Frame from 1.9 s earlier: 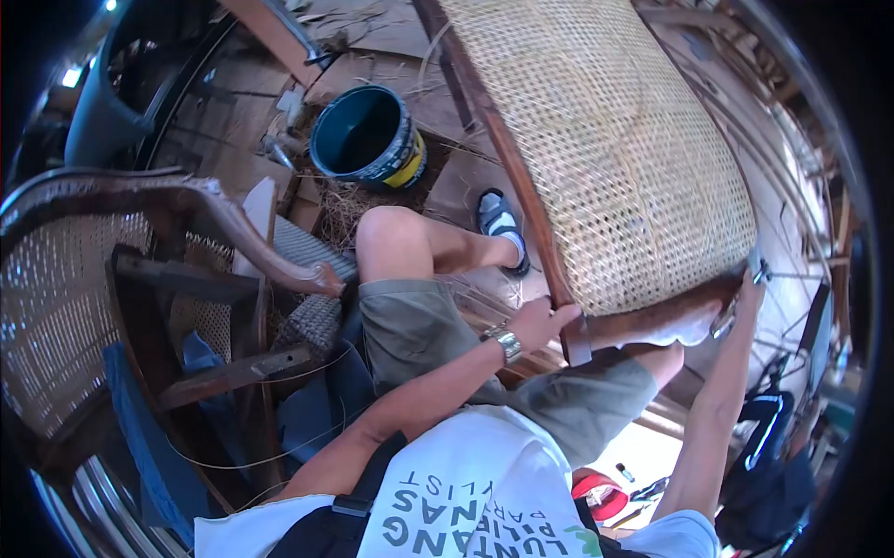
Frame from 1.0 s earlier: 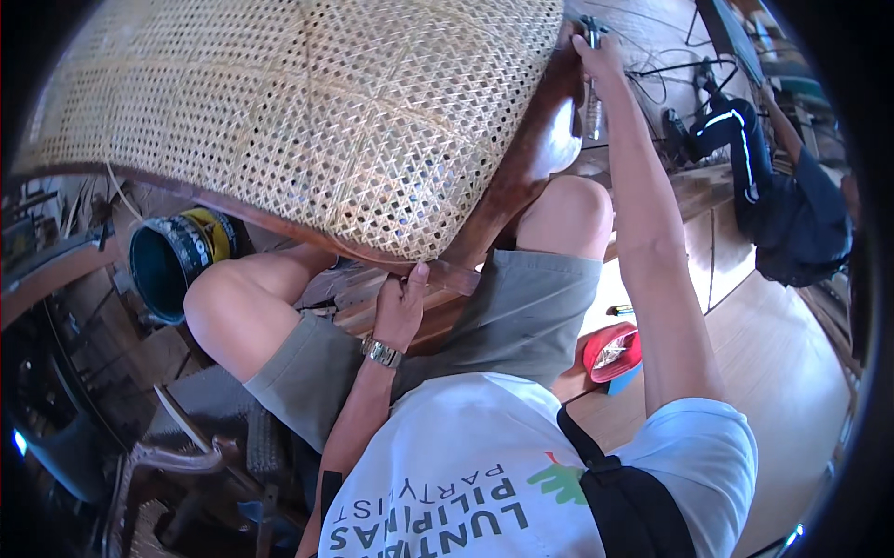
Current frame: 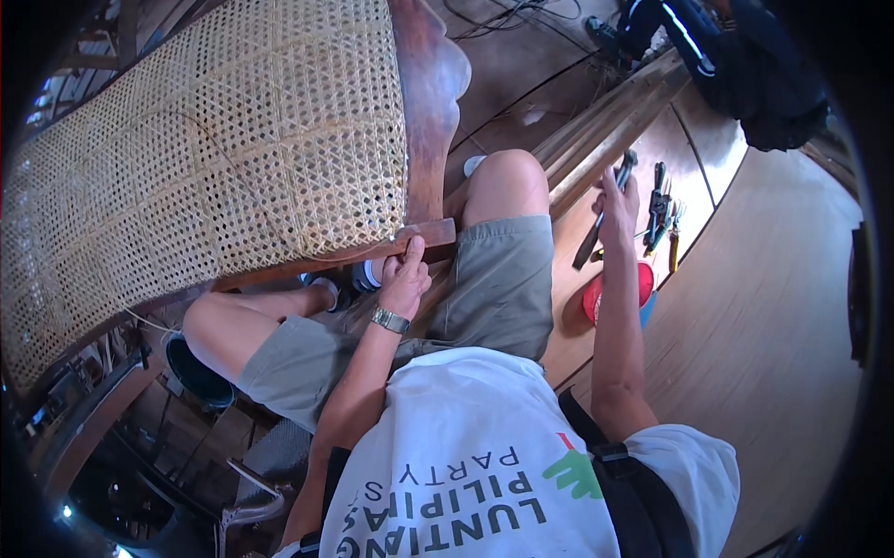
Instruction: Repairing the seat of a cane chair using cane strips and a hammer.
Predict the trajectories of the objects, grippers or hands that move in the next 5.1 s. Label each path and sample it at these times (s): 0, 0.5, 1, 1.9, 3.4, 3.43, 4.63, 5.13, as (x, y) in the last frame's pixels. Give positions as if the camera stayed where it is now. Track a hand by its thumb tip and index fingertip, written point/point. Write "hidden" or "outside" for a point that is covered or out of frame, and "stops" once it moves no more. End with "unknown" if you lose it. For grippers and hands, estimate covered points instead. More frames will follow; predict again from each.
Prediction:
woven cane chair panel with wooden frame: (230, 160) (216, 182) (199, 175) (199, 182) (183, 186) (182, 188) (168, 196) (157, 200)
claw hammer: (605, 213) (560, 224) (537, 235) (564, 310) hidden hidden hidden hidden
left hand: (418, 238)/(417, 247) (422, 242)/(422, 252) (425, 234)/(421, 248) (408, 255)/(399, 254) (150, 298)/(172, 296) (150, 298)/(171, 297) (169, 306)/(185, 307) (166, 303)/(184, 298)
right hand: (609, 166)/(608, 176) (554, 191)/(554, 197) (520, 198)/(528, 205) (564, 293)/(573, 299) (476, 101)/(496, 114) (478, 100)/(497, 114) (476, 89)/(484, 97) (467, 87)/(474, 94)

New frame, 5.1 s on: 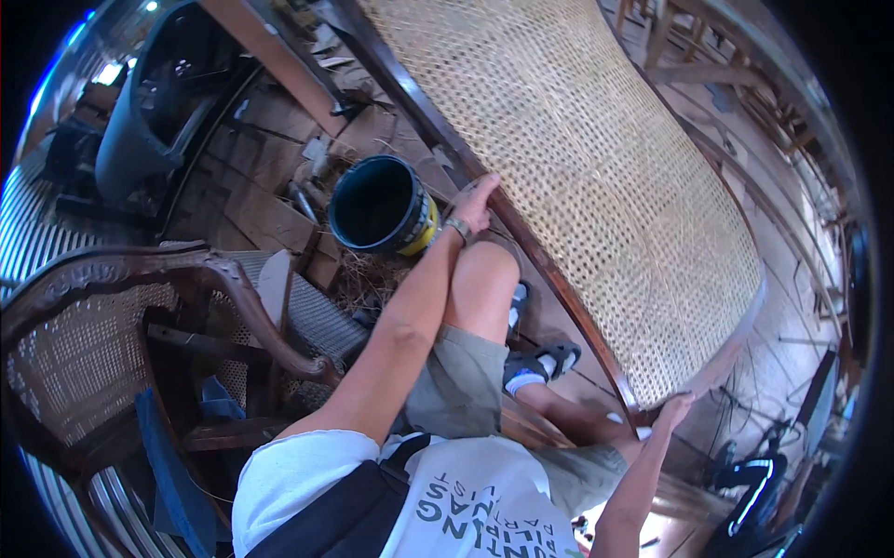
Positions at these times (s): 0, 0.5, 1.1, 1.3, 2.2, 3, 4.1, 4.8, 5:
woven cane chair panel with wooden frame: (587, 160) (601, 201) (593, 200) (595, 196) (592, 205) (597, 227) (623, 235) (608, 231) (618, 227)
long thin cane strip: (477, 171) (477, 171) (477, 171) (477, 171) (510, 258) (493, 292) (642, 391) (640, 325) (638, 331)
left hand: (492, 173)/(491, 191) (487, 164)/(484, 188) (496, 169)/(493, 184) (498, 171)/(491, 186) (476, 176)/(474, 190) (439, 194)/(427, 203) (626, 347)/(616, 364) (630, 353)/(635, 350) (621, 346)/(629, 349)
right hand: (693, 391)/(683, 394) (686, 404)/(674, 408) (684, 411)/(675, 413) (685, 416)/(675, 417) (680, 412)/(672, 414) (672, 396)/(666, 397) (683, 387)/(673, 392) (688, 393)/(688, 397) (686, 394)/(680, 397)

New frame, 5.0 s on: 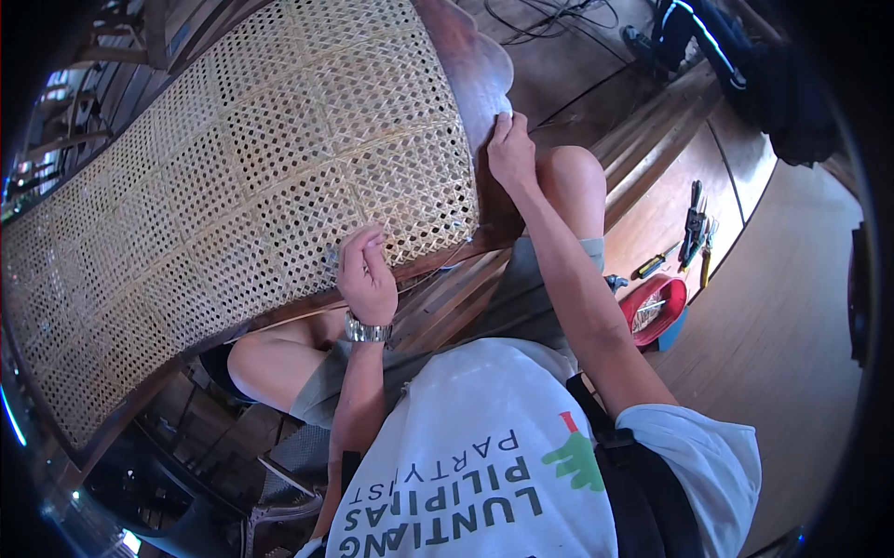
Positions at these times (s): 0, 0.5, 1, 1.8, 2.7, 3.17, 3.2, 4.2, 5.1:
woven cane chair panel with wooden frame: (244, 195) (213, 209) (207, 200) (207, 190) (247, 194) (243, 199) stops
long thin cane strip: (300, 318) (296, 343) (296, 343) (296, 343) (296, 343) (296, 343) (296, 343) (310, 320) (309, 321)
left hand: (368, 240)/(376, 227) (384, 235)/(386, 224) (282, 321)/(288, 310) outside (366, 261)/(373, 246) (419, 215)/(411, 201) (419, 215)/(411, 201) (418, 221)/(390, 190) (432, 233)/(405, 188)
right hand: (503, 113)/(509, 114) (506, 105)/(513, 103) (515, 83)/(521, 83) (524, 76)/(526, 82) (503, 95)/(509, 95) (504, 109)/(520, 97) (502, 115)/(518, 100) (424, 219)/(427, 227) (434, 220)/(435, 224)

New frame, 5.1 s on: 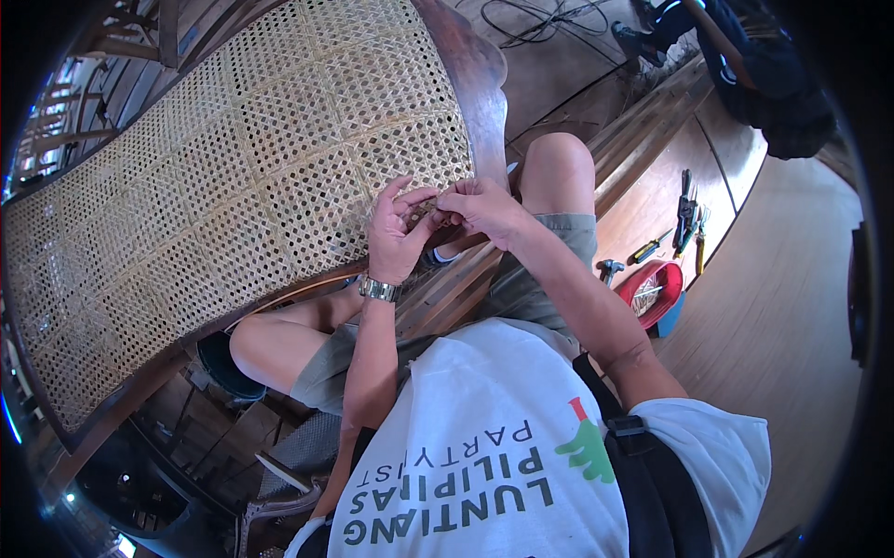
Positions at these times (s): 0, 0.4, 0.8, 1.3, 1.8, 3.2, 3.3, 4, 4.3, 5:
left hand: (434, 217)/(408, 174) (435, 215)/(415, 184) (435, 215)/(416, 189) (434, 213)/(423, 200) (435, 216)/(421, 196) (458, 222)/(453, 211) (458, 221)/(453, 208) (459, 181)/(454, 165) (465, 177)/(464, 155) (471, 232)/(453, 202)
right hand: (435, 203)/(436, 208) (443, 209)/(444, 215) (446, 208)/(449, 213) (447, 213)/(446, 209) (445, 217)/(445, 213) (465, 219)/(462, 218) (469, 216)/(465, 215) (481, 191)/(476, 187) (482, 194)/(475, 189) (505, 161)/(500, 155)

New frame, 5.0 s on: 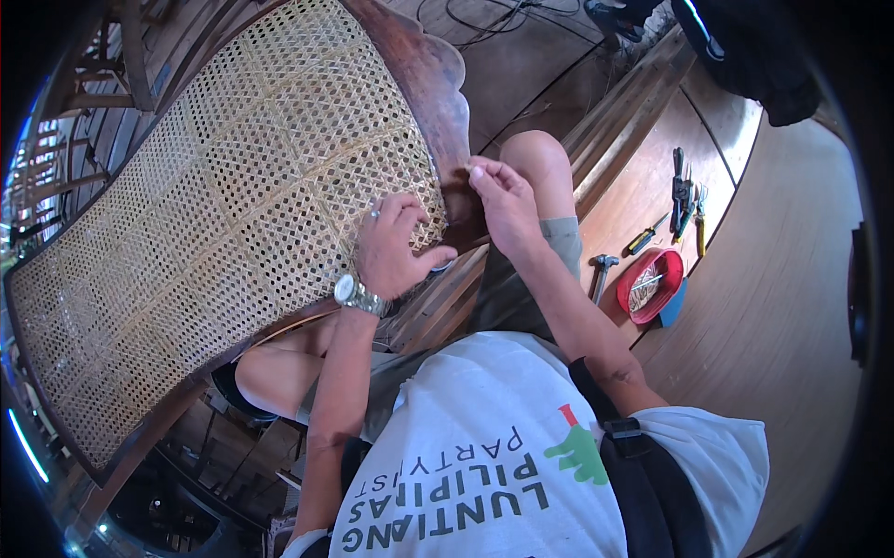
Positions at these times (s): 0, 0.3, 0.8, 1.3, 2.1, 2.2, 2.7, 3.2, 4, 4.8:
long thin cane strip: (307, 321) (311, 322) (422, 303) (395, 320) (424, 308) (423, 310) (381, 310) (416, 292) (447, 297) (456, 296)
left hand: (445, 248)/(422, 220) (435, 271)/(423, 240) (434, 255)/(429, 250) (297, 365)/(280, 339) (412, 224)/(406, 204) (407, 202)/(400, 182) (416, 175)/(428, 170) (428, 178)/(431, 169) (451, 207)/(455, 187) (474, 219)/(480, 196)
right hand: (472, 169)/(467, 162) (468, 166)/(465, 162) (452, 184)/(449, 179) (448, 185)/(443, 187) (454, 183)/(450, 182) (454, 183)/(449, 182) (454, 186)/(448, 182) (462, 179)/(456, 174) (453, 146)/(454, 146) (451, 149)/(453, 150)

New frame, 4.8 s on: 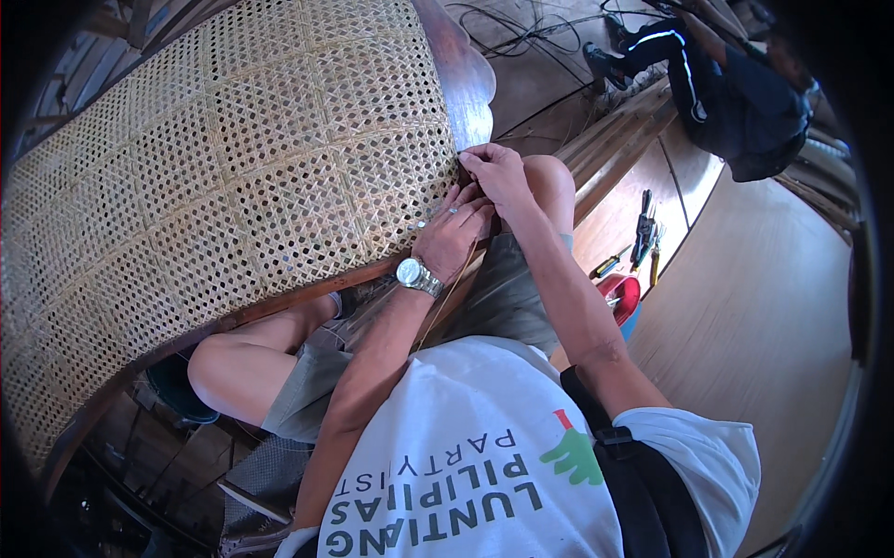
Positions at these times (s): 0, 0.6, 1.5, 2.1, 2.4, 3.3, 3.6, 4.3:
long thin cane strip: (447, 297) (450, 298) (452, 302) (452, 307) (452, 307) (469, 299) (453, 298) (449, 299)
left hand: (481, 224)/(492, 204) (482, 226)/(492, 208) (483, 232)/(496, 211) (483, 231)/(499, 212) (483, 233)/(496, 214) (472, 234)/(482, 213) (464, 228)/(472, 208) (463, 229)/(473, 208)

